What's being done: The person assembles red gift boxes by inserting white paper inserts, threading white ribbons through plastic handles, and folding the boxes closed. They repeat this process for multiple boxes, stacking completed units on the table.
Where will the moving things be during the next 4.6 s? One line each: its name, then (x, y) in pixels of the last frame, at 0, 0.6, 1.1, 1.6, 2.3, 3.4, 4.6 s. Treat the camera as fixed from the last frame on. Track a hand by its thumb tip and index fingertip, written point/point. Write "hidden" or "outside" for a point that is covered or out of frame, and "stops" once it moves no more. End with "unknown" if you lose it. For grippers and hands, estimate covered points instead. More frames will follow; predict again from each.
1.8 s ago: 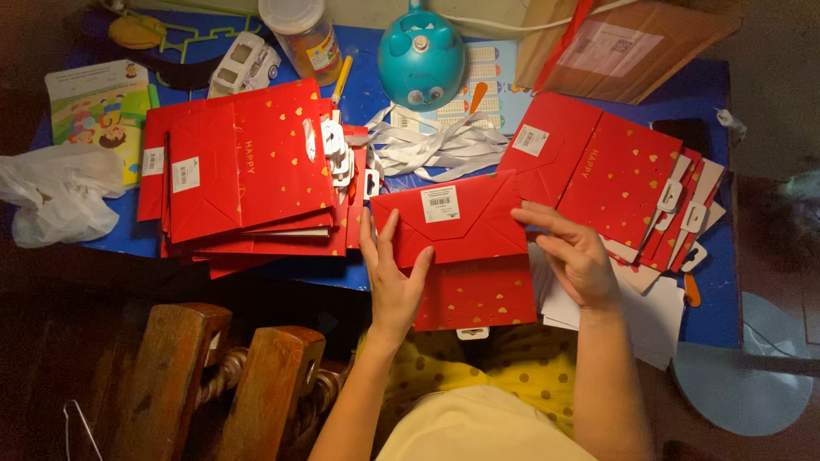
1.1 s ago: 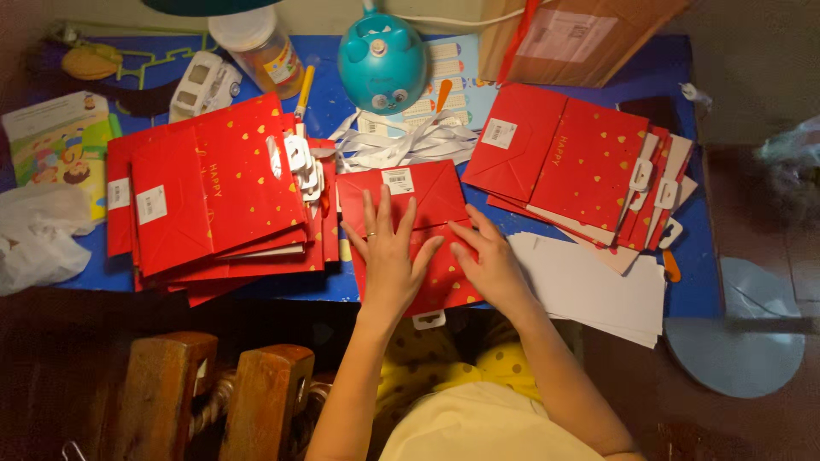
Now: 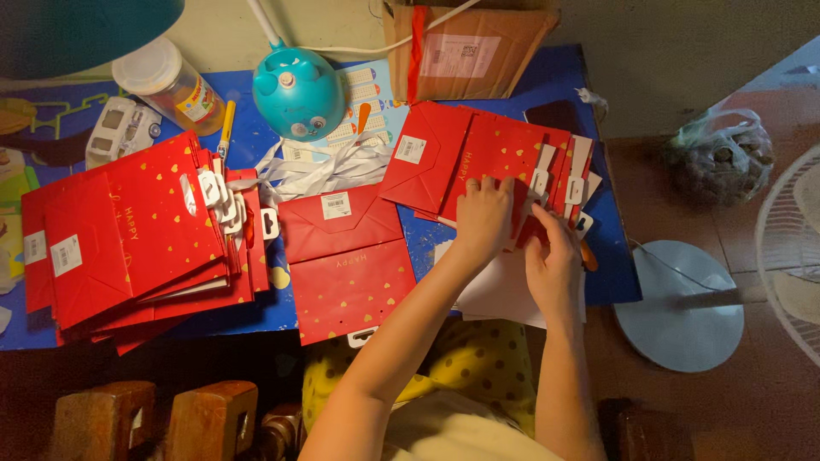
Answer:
red gift bag with gold hearts: (461, 164) (459, 169) (443, 175) (377, 211) (337, 224) (344, 239) (341, 243)
left hand: (517, 207)/(506, 177) (512, 216)/(497, 196) (444, 203)/(443, 205) (335, 217)/(336, 210) (258, 192)/(249, 186) (272, 211)/(261, 201) (266, 211)/(256, 202)
right hand: (533, 238)/(536, 207) (524, 244)/(523, 219) (476, 231)/(462, 214) (348, 225)/(349, 210) (331, 272)/(323, 245) (485, 318)/(490, 248) (482, 314)/(487, 247)

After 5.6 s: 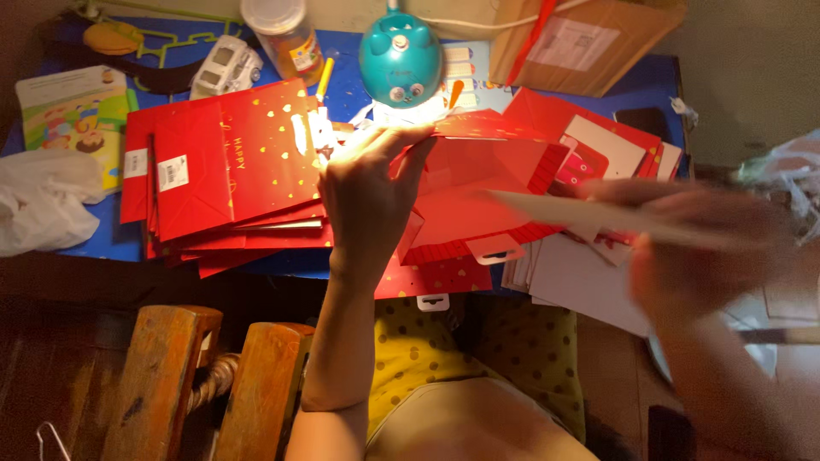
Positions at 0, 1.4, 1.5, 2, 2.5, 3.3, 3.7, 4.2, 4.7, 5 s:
red gift bag with gold hearts: (477, 190) (455, 209) (459, 210) (474, 209) (448, 151) (454, 165) (443, 133) (458, 116) (434, 189) (432, 194)
left hand: (431, 139)/(424, 127) (449, 183)/(447, 175) (451, 187)/(450, 179) (464, 198)/(463, 193) (424, 145)/(412, 117) (377, 213)/(369, 153) (388, 169)/(365, 147) (323, 181)/(364, 161) (388, 186)/(387, 170) (412, 199)/(401, 177)
right hand: (636, 229)/(641, 208) (445, 204)/(437, 196) (443, 204)/(435, 195) (446, 208)/(437, 197) (584, 225)/(594, 178) (478, 207)/(493, 140) (467, 181)/(479, 145) (506, 172)/(509, 165) (495, 184)/(494, 202) (481, 186)/(481, 206)

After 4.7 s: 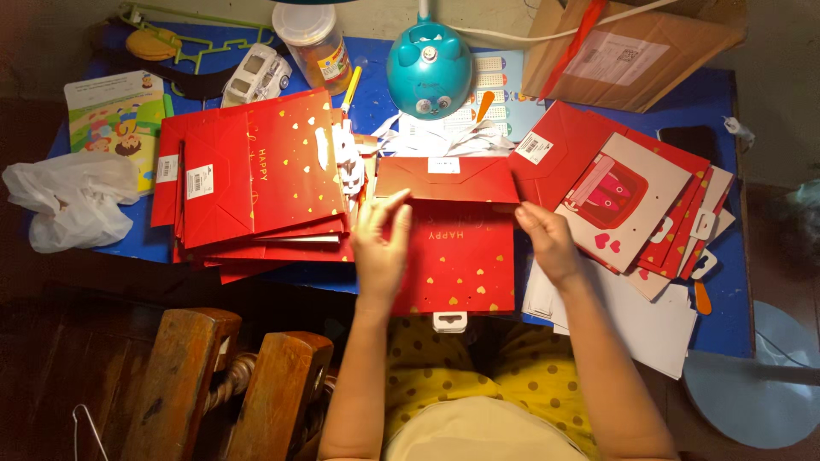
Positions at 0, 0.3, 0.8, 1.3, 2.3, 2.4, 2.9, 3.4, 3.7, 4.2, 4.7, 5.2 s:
red gift bag with gold hearts: (448, 233) (448, 234) (438, 236) (448, 240) (443, 288) stops
white and red gift bag with toaster picture: (600, 186) (600, 186) (600, 186) (600, 186) (616, 201) (617, 205) (596, 213) (599, 220) (484, 198) (422, 195) (477, 222) (493, 218)
white rectangular card insert: (628, 320) (628, 320) (628, 320) (628, 320) (628, 320) (628, 320) (628, 320) (628, 320) (628, 320) (628, 320) (628, 320) (614, 329)
left hand: (406, 211)/(406, 193) (431, 224)/(420, 200) (474, 247)/(463, 213) (492, 255)/(465, 215) (581, 263)/(580, 247) (573, 263)/(575, 249) (553, 265)/(561, 240) (567, 259)/(577, 255) (462, 250)/(474, 244) (409, 197)/(407, 190) (445, 185)/(448, 175) (425, 200)/(431, 197)
right hand: (521, 210)/(519, 228) (505, 210)/(505, 230) (474, 231)/(493, 239) (550, 257)/(563, 238) (609, 277)/(608, 265) (616, 278)/(606, 268) (569, 281)/(561, 253) (545, 245)/(541, 225) (460, 204)/(453, 185) (419, 200)/(408, 185) (601, 289)/(604, 282) (577, 346)/(605, 292)

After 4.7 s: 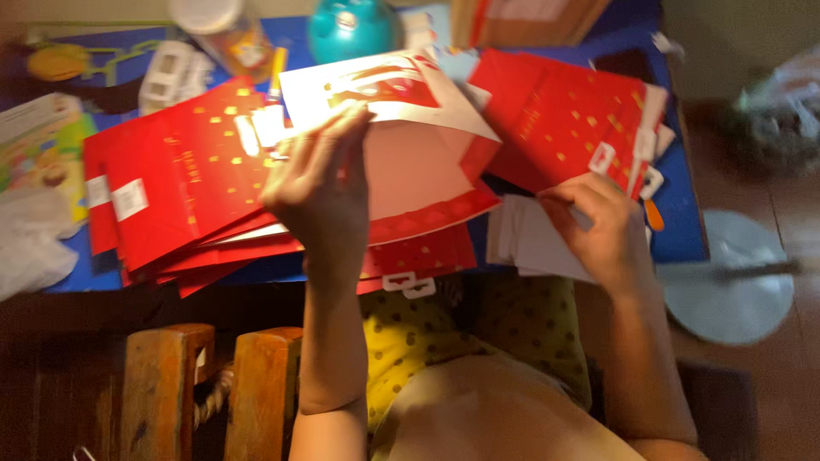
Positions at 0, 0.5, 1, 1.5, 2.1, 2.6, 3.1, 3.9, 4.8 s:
white and red gift bag with toaster picture: (395, 147) (413, 146) (386, 121) (377, 98) (415, 109) (411, 125) (413, 127) (366, 100) (408, 117)
white rectangular card insert: (570, 241) (578, 248) (581, 239) (385, 108) hidden hidden hidden hidden hidden
left hand: (365, 124)/(364, 111) (357, 148)/(360, 142) (335, 134)/(329, 102) (306, 114)/(296, 52) (337, 153)/(325, 78) (327, 158)/(314, 96) (328, 166)/(326, 112) (287, 93)/(240, 47) (298, 152)/(310, 104)
right hand: (548, 205)/(550, 197) (546, 270)/(563, 213) (586, 224)/(587, 202) (434, 65)/(431, 58) (386, 123)/(383, 119) (386, 134)/(376, 123) (405, 128)/(399, 115) (432, 127)/(464, 4) (454, 115)/(458, 72)

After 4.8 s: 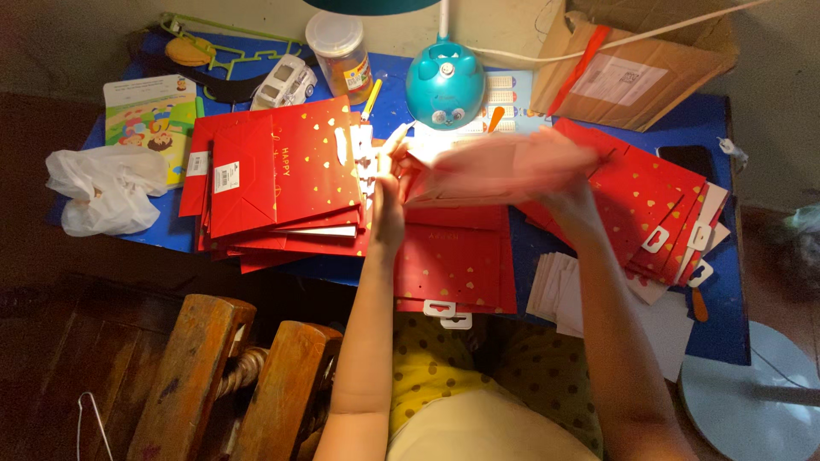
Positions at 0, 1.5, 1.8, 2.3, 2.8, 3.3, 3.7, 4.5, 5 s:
white and red gift bag with toaster picture: (487, 173) (441, 242) (438, 243) (432, 253) stops
red gift bag with gold hearts: (612, 192) (612, 192) (612, 192) (612, 192) (633, 203) (631, 209) (638, 212) (697, 284) (690, 237)
left hand: (383, 180)/(398, 141) (464, 245)/(437, 211) (515, 259)/(501, 216) (633, 279)/(621, 214) (607, 259)/(610, 215) (607, 279)/(609, 230) (601, 267)/(610, 225) (627, 306)/(625, 313) (605, 254)/(617, 253)
right hand: (525, 180)/(536, 143) (473, 262)/(486, 221) (533, 260)/(553, 222) (640, 288)/(664, 257) (644, 288)/(672, 257) (630, 288)/(670, 261) (629, 291)/(663, 261) (599, 236)/(609, 220) (560, 267)/(562, 253)

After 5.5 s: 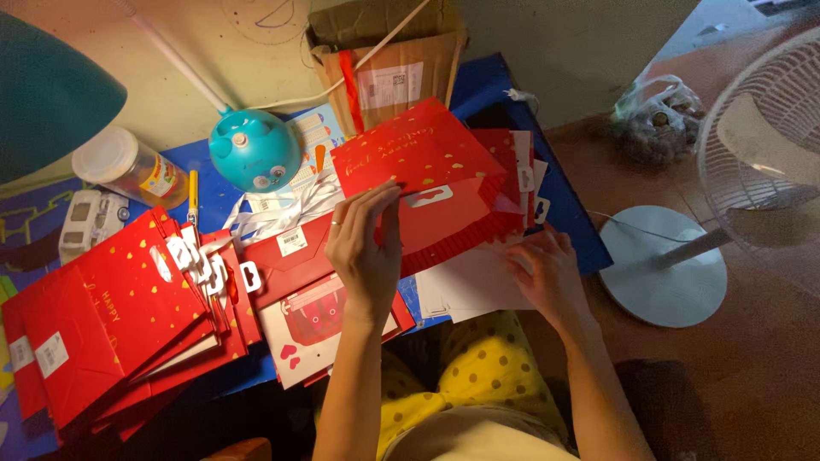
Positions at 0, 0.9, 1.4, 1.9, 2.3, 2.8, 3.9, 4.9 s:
red gift bag with gold hearts: (425, 186) (418, 183) (420, 185) (408, 193) (392, 196) (337, 252) (338, 238) (366, 252)
white rectangular card insert: (493, 279) (493, 279) (493, 279) (493, 279) (493, 279) (490, 267) (528, 187) hidden
left hand: (392, 200)/(393, 194) (381, 214)/(392, 201) (385, 212)/(395, 201) (364, 208)/(373, 201) (349, 200)/(354, 192) (268, 243)/(277, 228) (284, 236)/(293, 217) (293, 263)/(301, 234)
right hand: (505, 264)/(508, 250) (470, 280)/(480, 254) (473, 296)/(474, 238) (477, 316)/(468, 242) (487, 322)/(481, 249) (496, 313)/(487, 239) (541, 158)/(484, 154) (350, 217)/(347, 211)

